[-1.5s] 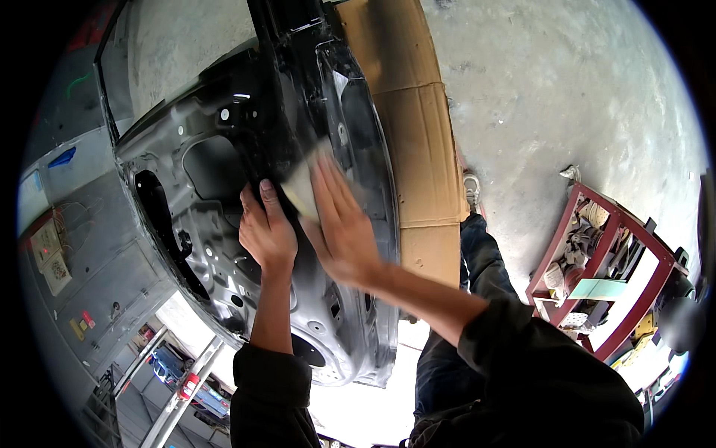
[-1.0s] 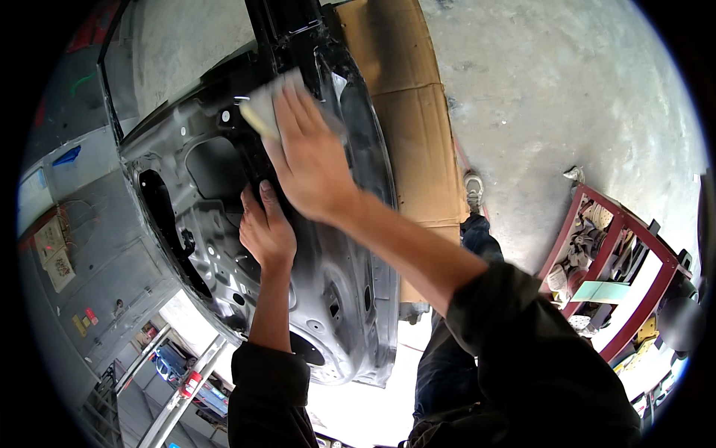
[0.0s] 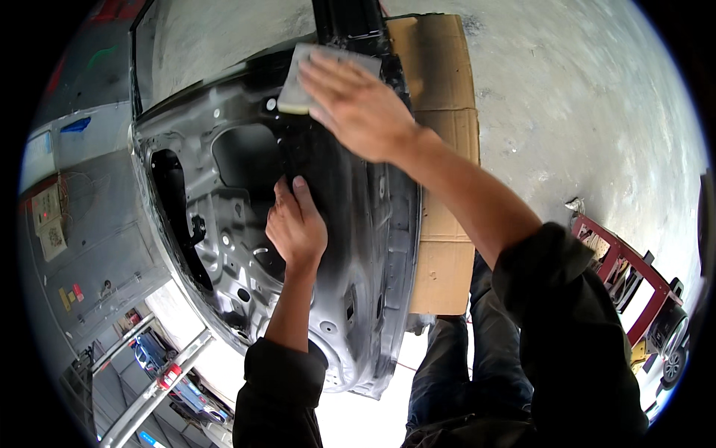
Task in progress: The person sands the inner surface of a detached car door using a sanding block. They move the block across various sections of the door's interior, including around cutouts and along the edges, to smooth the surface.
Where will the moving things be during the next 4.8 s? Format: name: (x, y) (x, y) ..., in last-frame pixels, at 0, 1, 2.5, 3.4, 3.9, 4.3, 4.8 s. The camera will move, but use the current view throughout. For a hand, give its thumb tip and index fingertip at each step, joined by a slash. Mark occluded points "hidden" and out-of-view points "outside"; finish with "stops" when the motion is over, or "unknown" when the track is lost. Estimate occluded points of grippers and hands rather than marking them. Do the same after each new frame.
gray sanding sponge with yellow edge: (327, 82) (395, 192) (368, 126) (386, 130) (384, 145) (378, 136) (380, 131)
right hand: (311, 125)/(300, 91) (418, 212)/(389, 174) (372, 154)/(371, 107) (374, 106)/(397, 109) (367, 108)/(386, 114) (359, 101)/(386, 108) (363, 106)/(389, 108)

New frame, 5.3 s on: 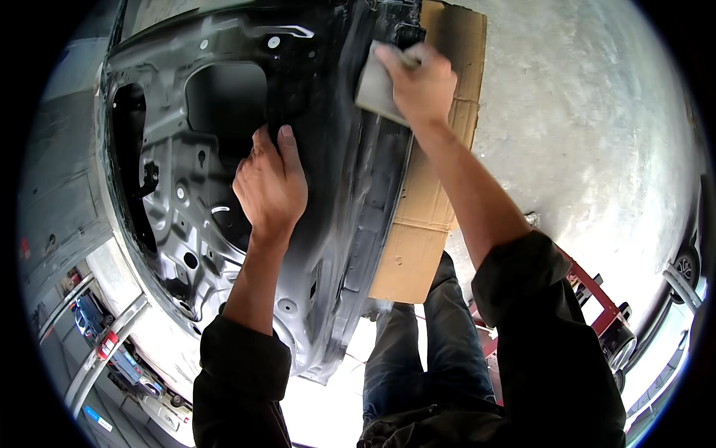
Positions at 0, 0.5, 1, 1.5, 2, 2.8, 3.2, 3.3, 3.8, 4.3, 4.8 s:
gray sanding sponge with yellow edge: (383, 83) (379, 140) (378, 178) (419, 42) (444, 49) (503, 94) (503, 123) (500, 124) (434, 212) (408, 148) (402, 195)
left hand: (283, 129)/(270, 131) (281, 128)/(268, 130) (280, 129)/(266, 129) (284, 129)/(270, 135) (297, 126)/(282, 129) (307, 144)/(285, 142) (373, 152)/(322, 150) (416, 152)/(380, 154) (434, 194)/(427, 211) (403, 105)/(375, 132) (405, 161)/(374, 177)
right hand: (374, 54)/(400, 68) (366, 106)/(387, 71) (371, 151)/(387, 122) (435, 67)/(429, 44) (426, 87)/(416, 70) (506, 61)/(488, 52) (489, 94)/(468, 91) (482, 96)/(460, 94) outside outside (359, 1)/outside

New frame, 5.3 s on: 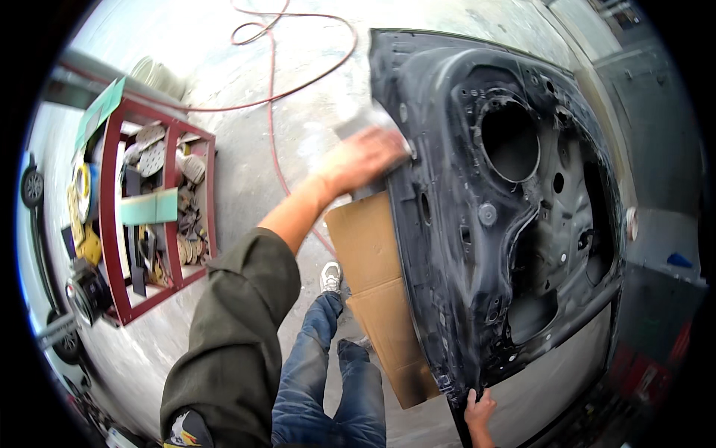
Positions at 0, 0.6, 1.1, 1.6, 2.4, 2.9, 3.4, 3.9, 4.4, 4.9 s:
gray sanding sponge with yellow edge: (373, 137) (395, 126) (419, 104) (420, 93) (446, 116) (436, 126) (436, 295) (439, 362) (431, 335) (434, 327)
left hand: (379, 159)/(398, 145) (390, 152)/(413, 116) (429, 147)/(452, 136) (416, 127)/(459, 112) (454, 146)/(476, 128) (456, 147)/(473, 122) (434, 314)/(446, 286) (451, 386)/(462, 375) (440, 355)/(457, 345) (434, 334)/(451, 328)

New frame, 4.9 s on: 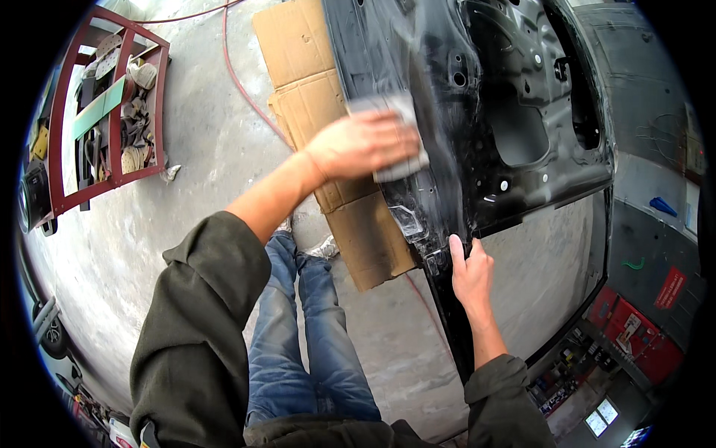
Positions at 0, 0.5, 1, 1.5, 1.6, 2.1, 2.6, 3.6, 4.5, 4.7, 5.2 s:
gray sanding sponge with yellow edge: (387, 137) (395, 162) (435, 153) (435, 142) (414, 74) (397, 102) (442, 139) (468, 181) (394, 26) (398, 52) (345, 124)
left hand: (389, 149)/(412, 139) (407, 177)/(422, 149) (470, 159)/(430, 116) (473, 138)/(430, 96) (451, 69)/(403, 39) (420, 126)/(396, 84) (459, 144)/(426, 96) (471, 209)/(467, 150) (413, 17)/(393, 8) (402, 83)/(400, 50) (365, 152)/(381, 127)

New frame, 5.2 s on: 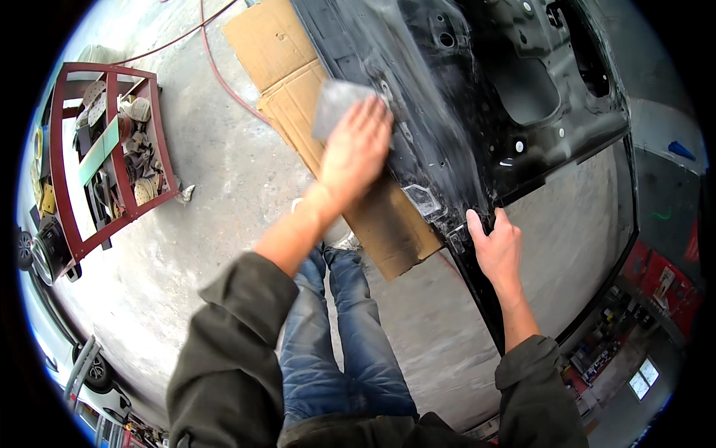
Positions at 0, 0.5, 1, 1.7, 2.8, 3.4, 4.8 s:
gray sanding sponge with yellow edge: (347, 112) (374, 141) (390, 173) (409, 209) (401, 181) (431, 173) (382, 170)
left hand: (374, 137)/(385, 108) (392, 176)/(408, 157) (402, 205)/(421, 185) (429, 227)/(438, 204) (429, 185)/(416, 144) (416, 198)/(429, 166) (398, 195)/(418, 183)

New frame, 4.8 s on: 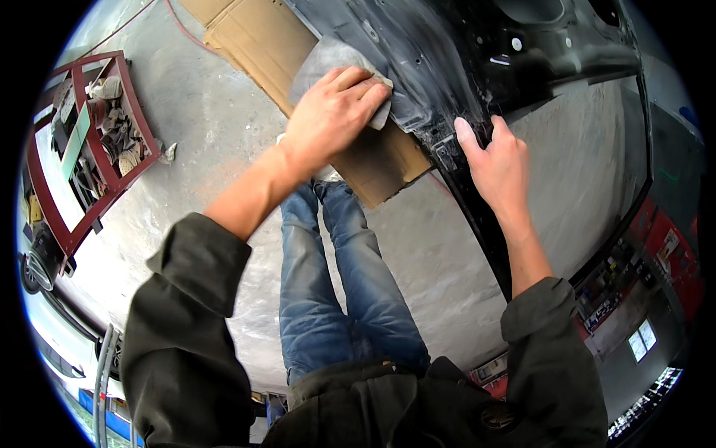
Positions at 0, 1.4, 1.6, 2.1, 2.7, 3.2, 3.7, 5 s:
gray sanding sponge with yellow edge: (340, 81) (327, 61) (345, 90) (347, 88) (368, 108) (357, 97) (363, 92) (358, 145)
left hand: (362, 107)/(386, 91) (313, 81)/(332, 41) (358, 118)/(398, 94) (361, 110)/(389, 91) (385, 118)/(409, 97) (376, 114)/(395, 92) (359, 111)/(392, 94) (353, 148)/(345, 117)
right hand: (460, 121)/(479, 130) (461, 122)/(482, 130) (458, 120)/(480, 131) (457, 119)/(480, 127) (459, 118)/(483, 130) (462, 120)/(483, 129) (464, 121)/(485, 129) (428, 202)/(460, 144)

